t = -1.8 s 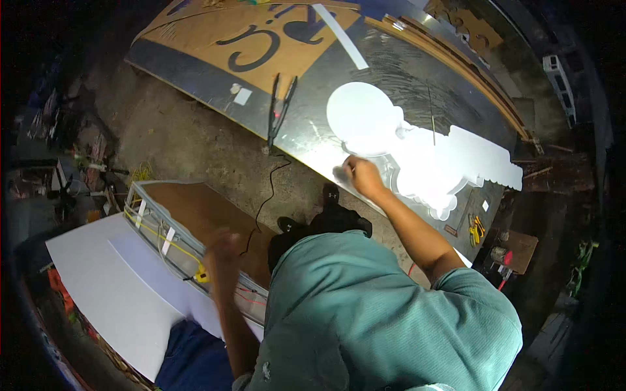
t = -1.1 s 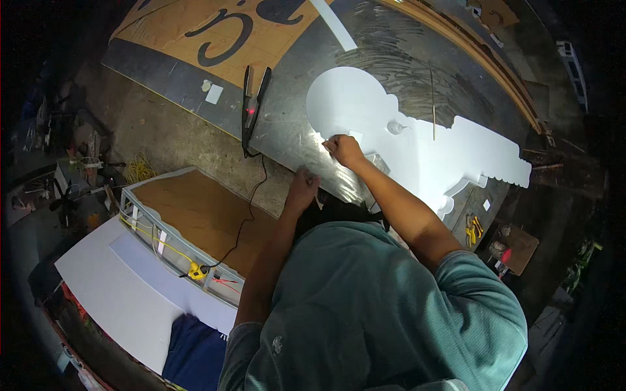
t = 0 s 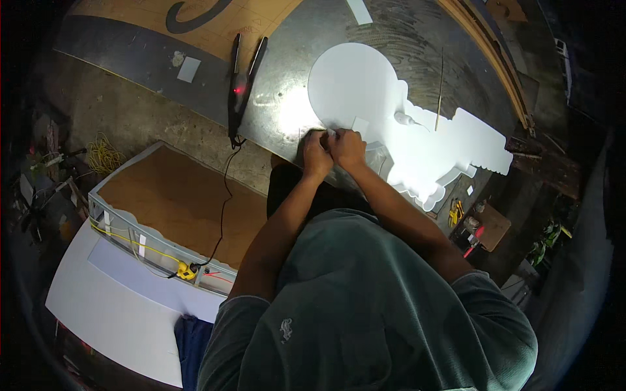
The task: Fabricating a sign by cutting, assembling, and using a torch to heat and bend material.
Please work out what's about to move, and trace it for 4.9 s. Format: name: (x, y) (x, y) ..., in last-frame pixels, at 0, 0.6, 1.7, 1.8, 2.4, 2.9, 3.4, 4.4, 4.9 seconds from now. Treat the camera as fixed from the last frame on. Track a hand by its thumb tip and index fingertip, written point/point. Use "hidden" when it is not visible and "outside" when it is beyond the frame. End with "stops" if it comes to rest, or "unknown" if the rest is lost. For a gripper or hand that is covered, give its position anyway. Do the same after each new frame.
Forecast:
yellow-handled pliers: (454, 213) (454, 213) (454, 213) (454, 213) (448, 210) (447, 221) (381, 172) (355, 140) (352, 141)
left hand: (332, 142)/(327, 134) (335, 142)/(329, 134) (313, 129)/(307, 122) (311, 131)/(306, 123) (316, 141)/(308, 129) (318, 143)/(314, 126) (327, 147)/(321, 128) (330, 149)/(322, 138) (330, 153)/(321, 140)
right hand: (332, 135)/(336, 136) (329, 137)/(333, 138) (436, 212)/(440, 209) (436, 218)/(440, 218) (441, 218)/(452, 215) (439, 225)/(435, 225) (370, 183)/(353, 180) (356, 164)/(337, 163) (356, 166)/(335, 168)

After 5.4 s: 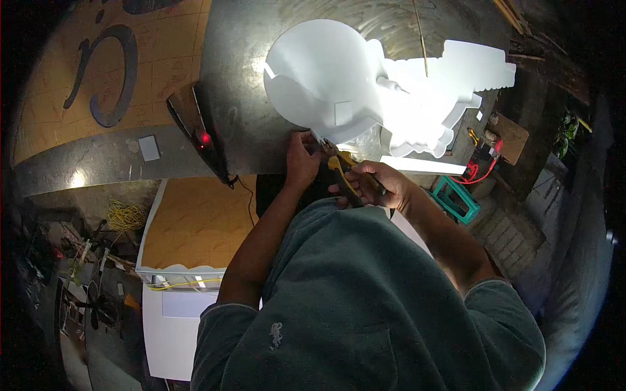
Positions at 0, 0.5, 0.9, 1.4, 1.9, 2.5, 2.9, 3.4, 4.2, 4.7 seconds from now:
yellow-handled pliers: (339, 163) (342, 161) (343, 160) (345, 157) (349, 150) (336, 141) (372, 137) (362, 171) (348, 156) (348, 156)
left hand: (327, 145)/(310, 136) (324, 147)/(310, 137) (326, 146)/(311, 136) (322, 149)/(309, 136) (325, 149)/(311, 137) (330, 149)/(311, 132) (326, 144)/(316, 123) (300, 137)/(298, 128) (289, 125)/(292, 114) (297, 134)/(290, 121)
right hand: (355, 167)/(337, 178) (357, 164)/(338, 172) (359, 162)/(340, 171) (361, 162)/(347, 174) (358, 155)/(360, 165) (354, 152)/(362, 150) (384, 152)/(395, 149) (372, 183)/(374, 174) (361, 157)/(359, 149) (358, 148)/(359, 148)

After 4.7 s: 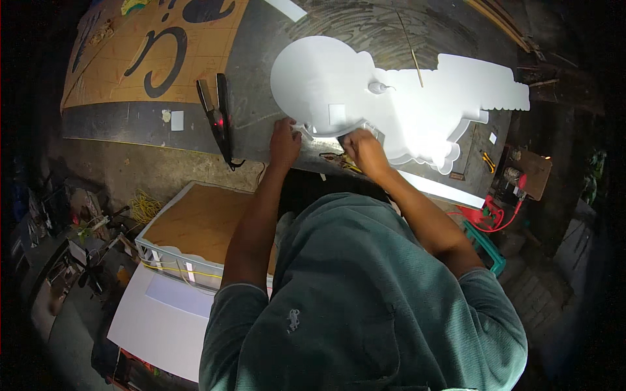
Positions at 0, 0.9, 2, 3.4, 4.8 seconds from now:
small white square piece: (337, 114) hidden hidden (390, 187) (450, 160)
small narrow white offcut: (297, 127) (302, 135) (285, 162) (318, 156) (283, 135)
left hand: (299, 135)/(294, 122) (310, 140)/(298, 130) (285, 161)/(276, 161) (316, 158)/(306, 148) (278, 138)/(271, 136)
right hand: (351, 148)/(352, 147) (340, 113)/(345, 114) (316, 123)/(324, 113) (376, 169)/(375, 177) (449, 161)/(454, 160)

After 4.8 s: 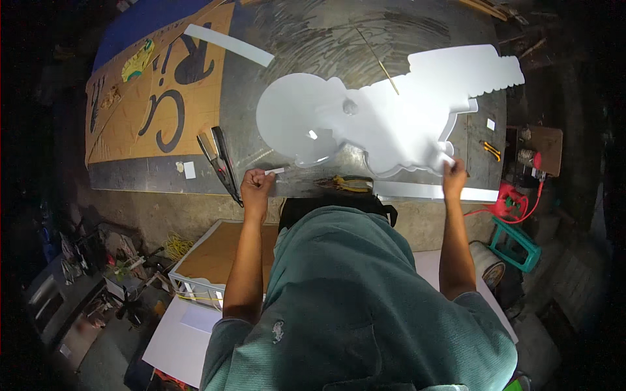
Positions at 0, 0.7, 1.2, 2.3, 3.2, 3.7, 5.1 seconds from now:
small white square piece: (446, 159) (464, 166) stops
small narrow white offcut: (275, 171) (279, 165) (332, 180) (295, 222) hidden hidden hidden
left hand: (271, 175)/(264, 173) (273, 167)/(267, 166) (328, 181)/(321, 176) (305, 220)/(297, 208) (160, 227)/(168, 223) (264, 252)/(280, 248) (343, 200)/(354, 190)
right hand: (445, 161)/(450, 159) (467, 168)/(471, 169) (339, 189)/(338, 181) (297, 218)/(292, 213) (308, 222)/(313, 221) (307, 227)/(314, 222) (409, 236)/(407, 234)

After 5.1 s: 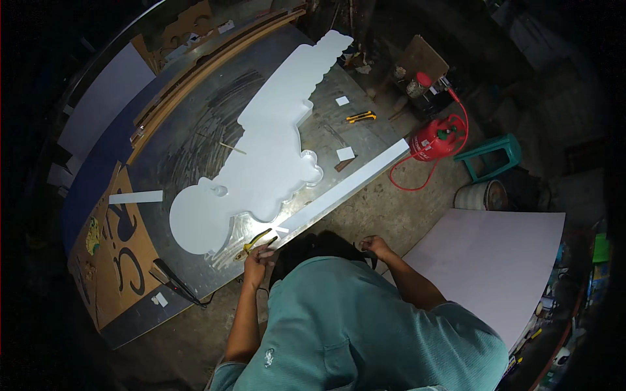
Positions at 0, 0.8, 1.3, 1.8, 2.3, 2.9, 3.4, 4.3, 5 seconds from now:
long white plastic strip: (346, 188) (344, 189) (342, 196) (337, 181) (322, 211) (328, 199) (332, 196) (330, 211) (346, 172)
left hand: (264, 259)/(267, 246) (289, 227)/(287, 227) (303, 241)/(297, 240) (315, 226)/(291, 209) (312, 235)/(304, 221) (313, 247)/(301, 226) (315, 246)/(303, 225) (317, 251)/(304, 228) (284, 226)/(272, 204)
right hand: (361, 245)/(361, 245) (382, 165)/(378, 160) (372, 172)/(366, 165) (374, 157)/(368, 156) (366, 163)/(362, 158) (369, 129)/(367, 133) (372, 117)/(368, 125) (390, 139)/(368, 131) (381, 155)/(363, 144)

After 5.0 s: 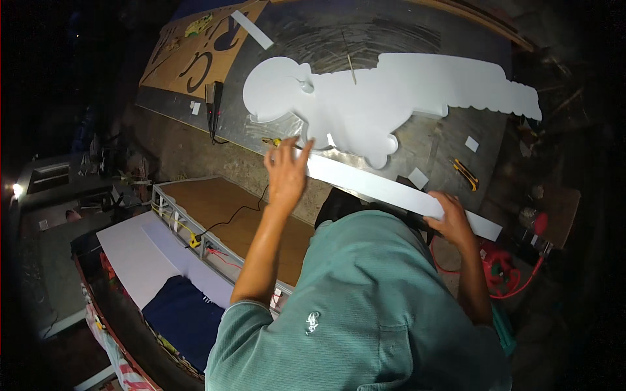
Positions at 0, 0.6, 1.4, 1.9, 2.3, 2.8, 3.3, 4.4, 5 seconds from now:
yellow-handled pliers: (274, 143) (274, 143) (274, 143) (274, 143) (274, 143) (274, 143) (274, 143) (274, 143) (296, 164)
long white plastic strip: (389, 192) (369, 176) (217, 53) (221, 53) (223, 37) stops
black hair straightener: (213, 109) (213, 109) (213, 109) (213, 109) (213, 109) (219, 112) (217, 80) (232, 67) (232, 67)
left hand: (297, 164)/(308, 140) (281, 169)/(267, 145) (202, 65)/(198, 50) (209, 62)/(209, 50) (198, 55)/(189, 52) (228, 128)/(218, 121) (225, 97)/(217, 87) (266, 161)/(266, 145) (289, 173)/(300, 156)
right hand: (428, 219)/(431, 193) (419, 207)/(420, 180) (265, 71)/(261, 50) (292, 77)/(297, 65) (297, 79)/(299, 68) (287, 82)/(289, 73) (305, 101)/(307, 90) (333, 167)/(334, 156) (348, 221)/(358, 212)

